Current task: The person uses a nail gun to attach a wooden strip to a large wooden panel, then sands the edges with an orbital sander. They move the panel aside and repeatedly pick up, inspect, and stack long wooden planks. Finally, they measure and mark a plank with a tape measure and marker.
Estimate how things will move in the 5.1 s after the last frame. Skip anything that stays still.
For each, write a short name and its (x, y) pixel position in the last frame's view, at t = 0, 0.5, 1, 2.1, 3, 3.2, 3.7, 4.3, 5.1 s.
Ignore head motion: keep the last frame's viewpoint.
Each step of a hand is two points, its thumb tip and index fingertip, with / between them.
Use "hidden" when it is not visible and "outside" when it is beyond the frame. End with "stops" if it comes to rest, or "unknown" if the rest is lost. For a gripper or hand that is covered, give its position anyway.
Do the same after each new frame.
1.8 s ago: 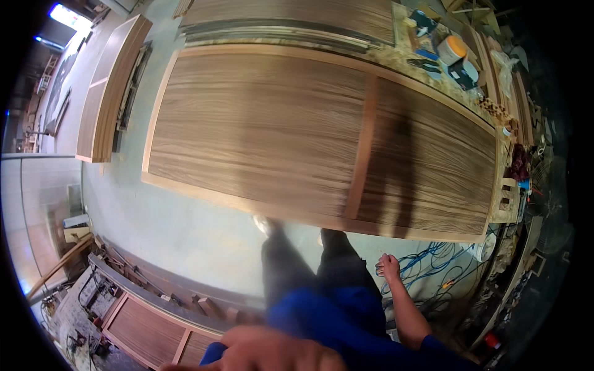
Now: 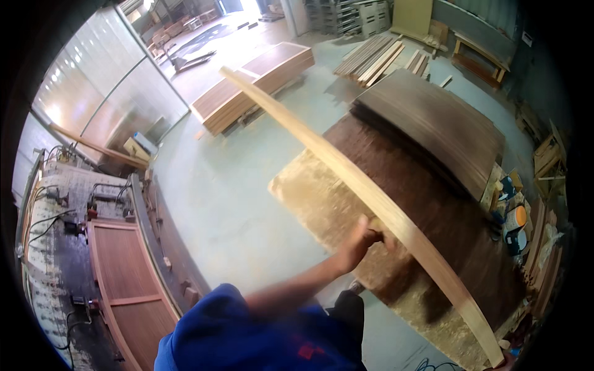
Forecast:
framed wooden door panel: (357, 190) (351, 210) (325, 174) (205, 65) (225, 31) (217, 41) (232, 62) (238, 61) (264, 52)
left hand: (364, 222)/(388, 228) (379, 214)/(389, 215) (309, 226)/(323, 221) (219, 122)/(229, 122) (226, 85)/(231, 87) (230, 84)/(233, 87) (247, 91)/(250, 95) (245, 88)/(251, 92) (247, 97)/(252, 101)

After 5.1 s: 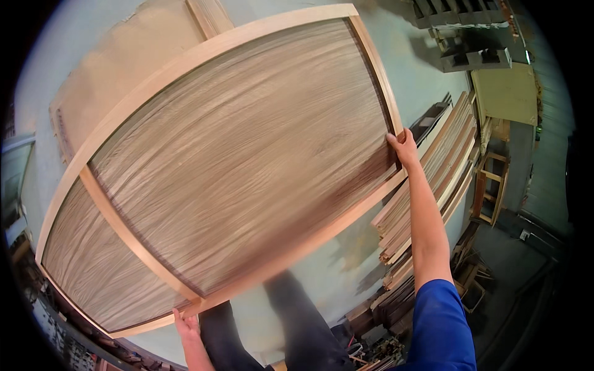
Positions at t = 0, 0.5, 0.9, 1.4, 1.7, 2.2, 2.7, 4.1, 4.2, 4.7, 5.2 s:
framed wooden door panel: (200, 172) (204, 170) (196, 192) (191, 194) (185, 107) stops
long grooved wooden plank: hidden hidden hidden hidden hidden hidden hidden (382, 145) (383, 147) (400, 170) (431, 191)
long grooved wooden plank: hidden hidden hidden hidden hidden hidden hidden (390, 151) (390, 151) (390, 147) (421, 166)
left hand: (172, 306)/(181, 303) (176, 306)/(184, 303) (169, 310)/(175, 307) (170, 310)/(174, 308) (183, 316)/(184, 316) unknown
right hand: (391, 136)/(405, 132) (394, 127)/(405, 138) (393, 169)/(390, 173) (388, 166)/(383, 169) (375, 183)/(369, 189) (313, 314)/(312, 313) (309, 327)/(308, 326) (351, 189)/(345, 184) (351, 192)/(345, 187) (362, 222)/(356, 222) (383, 286)/(372, 280)

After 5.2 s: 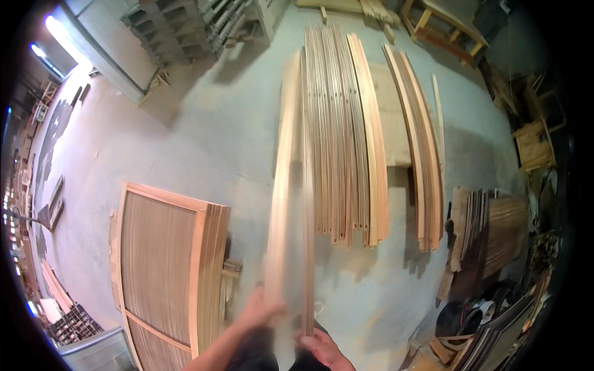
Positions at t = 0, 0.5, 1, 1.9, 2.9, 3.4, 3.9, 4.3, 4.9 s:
long grooved wooden plank: (308, 185) (303, 240) (359, 260) (407, 214) (413, 283) (376, 263) (326, 191) (325, 191) (377, 257)
long grooved wooden plank: (283, 176) (291, 192) (307, 163) (326, 138) (311, 162) (293, 186) (294, 163) (296, 145) (300, 163)
left hand: (287, 302)/(281, 293) (296, 335)/(292, 320) outside/(348, 342) (342, 297)/(373, 276) (322, 351)/(340, 320) (288, 351)/(305, 340) (295, 281)/(283, 273) (306, 226)/(308, 233) (353, 338)/(357, 333)
right hand: (310, 328)/(300, 325) (306, 361)/(310, 348) outside/(371, 339) outside/(421, 362) outside/(393, 348) outside/(365, 340) (325, 365)/(342, 356) outside/(327, 362) outside

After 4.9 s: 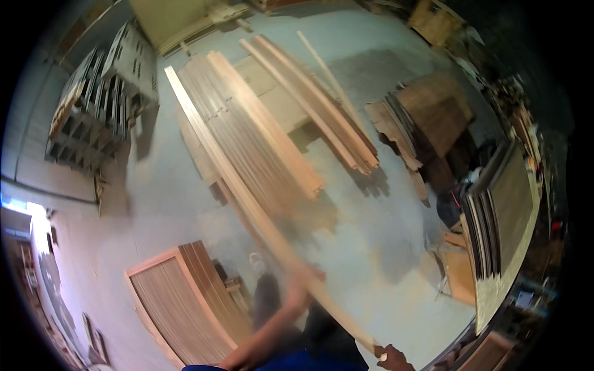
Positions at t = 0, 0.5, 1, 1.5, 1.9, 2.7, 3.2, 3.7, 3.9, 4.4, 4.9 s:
long grooved wooden plank: (249, 209) (502, 262) (514, 327) (502, 297) (508, 264) hidden hidden hidden hidden hidden hidden
long grooved wooden plank: hidden hidden hidden hidden (224, 160) (224, 160) (224, 165) (191, 116) (189, 111) (169, 111) (164, 107)
left hand: (311, 275)/(315, 270) (447, 339)/(450, 323) (458, 355)/(457, 348) (424, 316)/(422, 315) (324, 280)/(325, 280) (274, 244)/(273, 247) (257, 208)/(259, 214) (188, 125)/(203, 118) (185, 121)/(202, 111) (177, 121)/(189, 122) (173, 115)/(170, 122)
right hand: (373, 365)/(379, 354) outside outside (433, 344)/(435, 344) (426, 308)/(426, 308) (336, 275)/(349, 262) (346, 259)/(354, 242) (340, 264)/(349, 249) (340, 264)/(350, 252) (332, 253)/(335, 250) (347, 245)/(350, 245)

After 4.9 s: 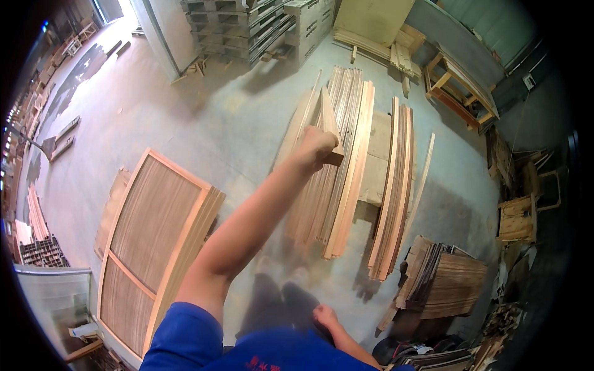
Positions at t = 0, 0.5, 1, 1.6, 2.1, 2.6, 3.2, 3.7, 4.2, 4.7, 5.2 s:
long grooved wooden plank: (328, 116) (325, 115) (332, 131) (296, 168) (290, 185) (290, 188) (297, 163) stops
long wooden plank with tenon: hidden hidden hidden hidden (324, 182) (323, 194) (351, 163) (381, 122) (391, 208) (324, 309) outside
left hand: (335, 141)/(323, 135) (326, 135)/(327, 138) (334, 159)/(326, 151) (272, 274)/(271, 257) (270, 270)/(266, 258) (275, 251)/(272, 244) (259, 277)/(255, 273) (242, 288)/(239, 284) (286, 266)/(286, 265) (364, 237)/(372, 235) outside
right hand: (314, 310)/(315, 312) (319, 310)/(319, 312) (337, 210)/(321, 214) (277, 247)/(289, 241) (293, 255)/(298, 255) (306, 246)/(310, 250) (360, 191)/(342, 183) (405, 155)/(389, 142) (428, 274)/(405, 265) outside outside

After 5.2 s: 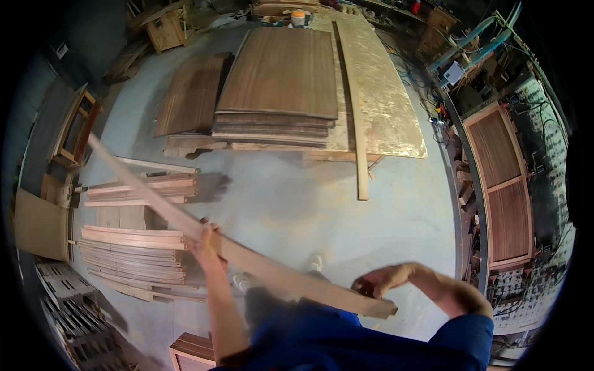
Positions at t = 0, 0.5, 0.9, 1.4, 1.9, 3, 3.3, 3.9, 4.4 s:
long wooden plank with tenon: (218, 243) (424, 118) (407, 136) (330, 94) (255, 85) hidden hidden hidden hidden
pair of long wooden planks: (130, 237) (130, 237) (130, 237) (130, 237) (130, 237) (145, 236) (136, 232) (142, 217) (131, 205)
left hand: (209, 229)/(198, 222) (402, 167)/(398, 167) (365, 205)/(364, 205) (252, 297)/(248, 296) (241, 288)/(238, 290) (232, 264)/(234, 269) (162, 231)/(168, 231) (162, 215)/(169, 220) (91, 210)/(98, 202)
right hand: (374, 303)/(352, 300) (394, 294)/(397, 283) (385, 237)/(393, 225) (366, 188)/(363, 187) (233, 240)/(233, 237) (183, 243)/(175, 227) (185, 239)/(177, 222) (185, 228)/(182, 209) (86, 182)/(89, 185)

